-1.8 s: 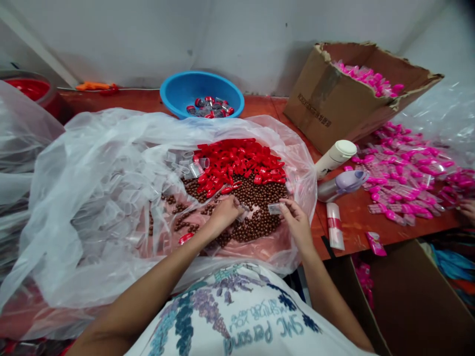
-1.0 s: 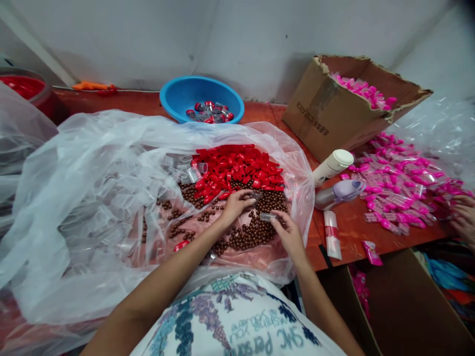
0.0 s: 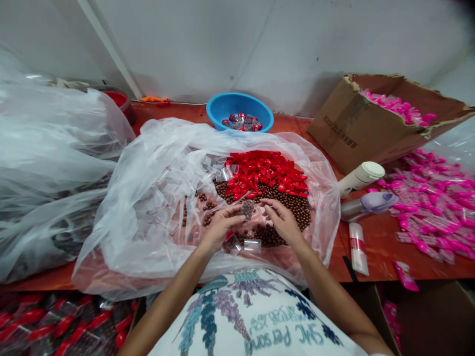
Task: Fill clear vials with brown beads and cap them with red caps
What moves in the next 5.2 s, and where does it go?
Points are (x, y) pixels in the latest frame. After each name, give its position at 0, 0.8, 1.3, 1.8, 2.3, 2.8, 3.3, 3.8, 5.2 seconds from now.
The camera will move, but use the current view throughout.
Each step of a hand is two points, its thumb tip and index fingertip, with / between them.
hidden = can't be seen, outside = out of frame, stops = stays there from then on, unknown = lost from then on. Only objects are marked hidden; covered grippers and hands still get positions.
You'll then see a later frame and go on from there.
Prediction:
clear plastic vial: (247, 210) (240, 210) (246, 212) (248, 216) (250, 219) (250, 219) (251, 224) (252, 225) (241, 238)
red flip cap: hidden (259, 194) (264, 198) (253, 206) (257, 201) (262, 199) (252, 208) (252, 207) (240, 227)
left hand: (247, 220)/(247, 207) (239, 217)/(241, 207) (244, 218)/(246, 209) (246, 221)/(248, 212) (249, 222)/(251, 213) (249, 222)/(252, 213) (250, 223)/(252, 212) (253, 224)/(252, 213) (236, 211)/(238, 207)
right hand: (267, 208)/(260, 201) (261, 198)/(256, 194) (264, 199)/(262, 194) (262, 209)/(259, 201) (265, 205)/(266, 200) (269, 201)/(262, 200) (256, 215)/(253, 202) (256, 222)/(253, 205) (239, 255)/(240, 223)

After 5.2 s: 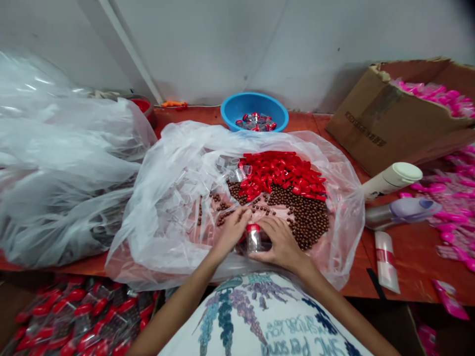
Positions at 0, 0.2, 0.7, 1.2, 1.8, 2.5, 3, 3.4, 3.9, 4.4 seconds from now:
clear plastic vial: hidden hidden (267, 248) (274, 244) (283, 235) (317, 215) (282, 213) (262, 232) stops
clear plastic vial: hidden hidden (244, 202) (265, 203) (284, 200) (294, 206) (269, 215) (258, 217) (250, 215) (255, 218)
red flip cap: (253, 228) (239, 237) (239, 237) (239, 237) hidden hidden hidden hidden hidden hidden
red flip cap: hidden hidden hidden hidden hidden hidden hidden hidden (263, 186) (262, 211)
left hand: (250, 213)/(252, 209) (225, 195)/(226, 186) (240, 200)/(241, 190) (267, 206)/(267, 199) (283, 202)/(284, 196) (292, 211)/(292, 201) (271, 224)/(268, 212) (262, 224)/(258, 211) (251, 219)/(249, 210) (256, 222)/(255, 209)
right hand: (252, 257)/(254, 225) (244, 271)/(243, 229) (276, 246)/(272, 236) (275, 252)/(271, 237) (285, 243)/(282, 228) (317, 217)/(318, 207) (292, 214)/(295, 205) (280, 217)/(276, 211) (264, 190)/(259, 183) (275, 215)/(263, 204)

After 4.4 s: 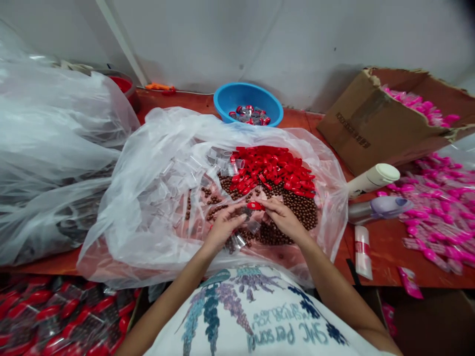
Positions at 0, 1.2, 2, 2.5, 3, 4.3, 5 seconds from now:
clear plastic vial: (253, 226) hidden hidden hidden hidden (258, 209) (244, 210)
clear plastic vial: (247, 213) (259, 226) (258, 232) (256, 238) (253, 249) (271, 235) (271, 235)
red flip cap: (255, 206) (259, 215) (259, 216) (253, 224) (249, 236) (251, 227) (251, 227)
left hand: (248, 217)/(247, 204) (255, 225)/(255, 213) (250, 208)/(261, 214) (249, 215)/(256, 213) (248, 227)/(259, 230) (263, 204)/(266, 201) (248, 212)/(248, 203)
right hand: (267, 210)/(256, 200) (264, 226)/(256, 213) (252, 237)/(256, 209) (249, 246)/(248, 217) (246, 259)/(246, 232) (263, 214)/(261, 204) (261, 186)/(259, 177)

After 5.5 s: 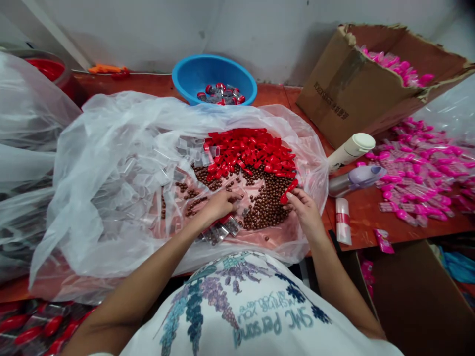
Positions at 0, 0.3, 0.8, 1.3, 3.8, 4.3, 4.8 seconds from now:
clear plastic vial: (236, 197) (250, 216) (260, 217) (263, 207) (245, 217) (241, 219) (234, 210)
red flip cap: (288, 193) (287, 201) (286, 208) (286, 202) (248, 205) (243, 207) (238, 200)
left hand: (236, 208)/(243, 200) (246, 216)/(252, 212) (255, 219)/(258, 214) (260, 212)/(257, 205) (239, 196)/(253, 204) (240, 197)/(247, 198) (227, 194)/(240, 190)
right hand: (289, 195)/(288, 192) (289, 203)/(293, 192) (285, 208)/(288, 205) (290, 207)/(291, 200) (250, 209)/(243, 203) (239, 226)/(241, 200) (260, 188)/(259, 190)

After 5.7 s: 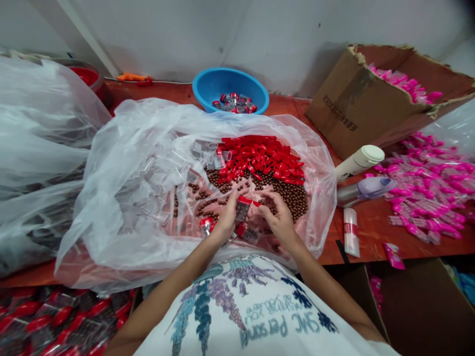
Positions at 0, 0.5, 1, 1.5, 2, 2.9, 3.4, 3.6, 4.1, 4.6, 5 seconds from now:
clear plastic vial: (242, 211) (248, 217) (246, 222) (250, 241) (256, 232) stops
clear plastic vial: hidden hidden hidden hidden (215, 161) (232, 177) (258, 203) (265, 204) (278, 203) (282, 202) (271, 202)
red flip cap: (246, 201) (252, 205) (247, 211) (243, 240) (246, 237) stops
red flip cap: hidden hidden hidden hidden (239, 182) (280, 187) (297, 193) (299, 198) (303, 199) (304, 193) (284, 186)
left hand: (237, 191)/(253, 194) (243, 195)/(261, 203) (244, 204)/(254, 202) (230, 180)/(231, 174) (207, 166)/(215, 159) (234, 181)/(238, 175) (259, 205)/(258, 207) (265, 205)/(263, 206) (282, 205)/(280, 204) (281, 204)/(280, 200) (270, 208)/(271, 201)
right hand: (261, 207)/(258, 201) (247, 229)/(255, 196) (243, 231)/(246, 208) (233, 267)/(229, 222) (243, 191)/(236, 186) (284, 194)/(282, 183) (301, 200)/(299, 191) (303, 203)/(301, 195) (304, 205)/(304, 196) (304, 201)/(305, 192) (290, 194)/(287, 185)

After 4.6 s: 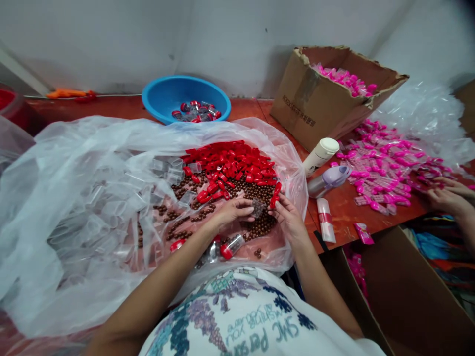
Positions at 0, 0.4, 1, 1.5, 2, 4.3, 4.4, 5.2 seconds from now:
clear plastic vial: (235, 244) (235, 244) (235, 244) (235, 244) (235, 244) (223, 242) (221, 241) (224, 238)
clear plastic vial: (256, 209) (242, 212) (235, 215) (234, 215) (230, 216) (208, 254) (206, 254) (207, 249)
red flip cap: (226, 252) (226, 252) (226, 252) (226, 252) (226, 252) (214, 240) (213, 238) (218, 235)
red flip cap: (275, 196) (252, 194) (236, 201) (231, 204) (228, 204) (197, 250) (197, 249) (202, 238)
red-capped vial of beads: (178, 246) (178, 246) (178, 246) (178, 246) (178, 246) (186, 252) (189, 252) (195, 247)
left hand: (254, 211)/(254, 206) (240, 219)/(243, 210) (232, 220)/(235, 210) (232, 222)/(235, 210) (226, 218)/(228, 210) (201, 265)/(188, 232) (203, 264)/(192, 235) (209, 244)/(201, 228)
right hand: (275, 203)/(276, 194) (258, 201)/(256, 191) (244, 205)/(242, 200) (244, 197)/(238, 200) (230, 226)/(228, 198) (217, 256)/(214, 238) (210, 260)/(209, 240) (208, 256)/(208, 225)

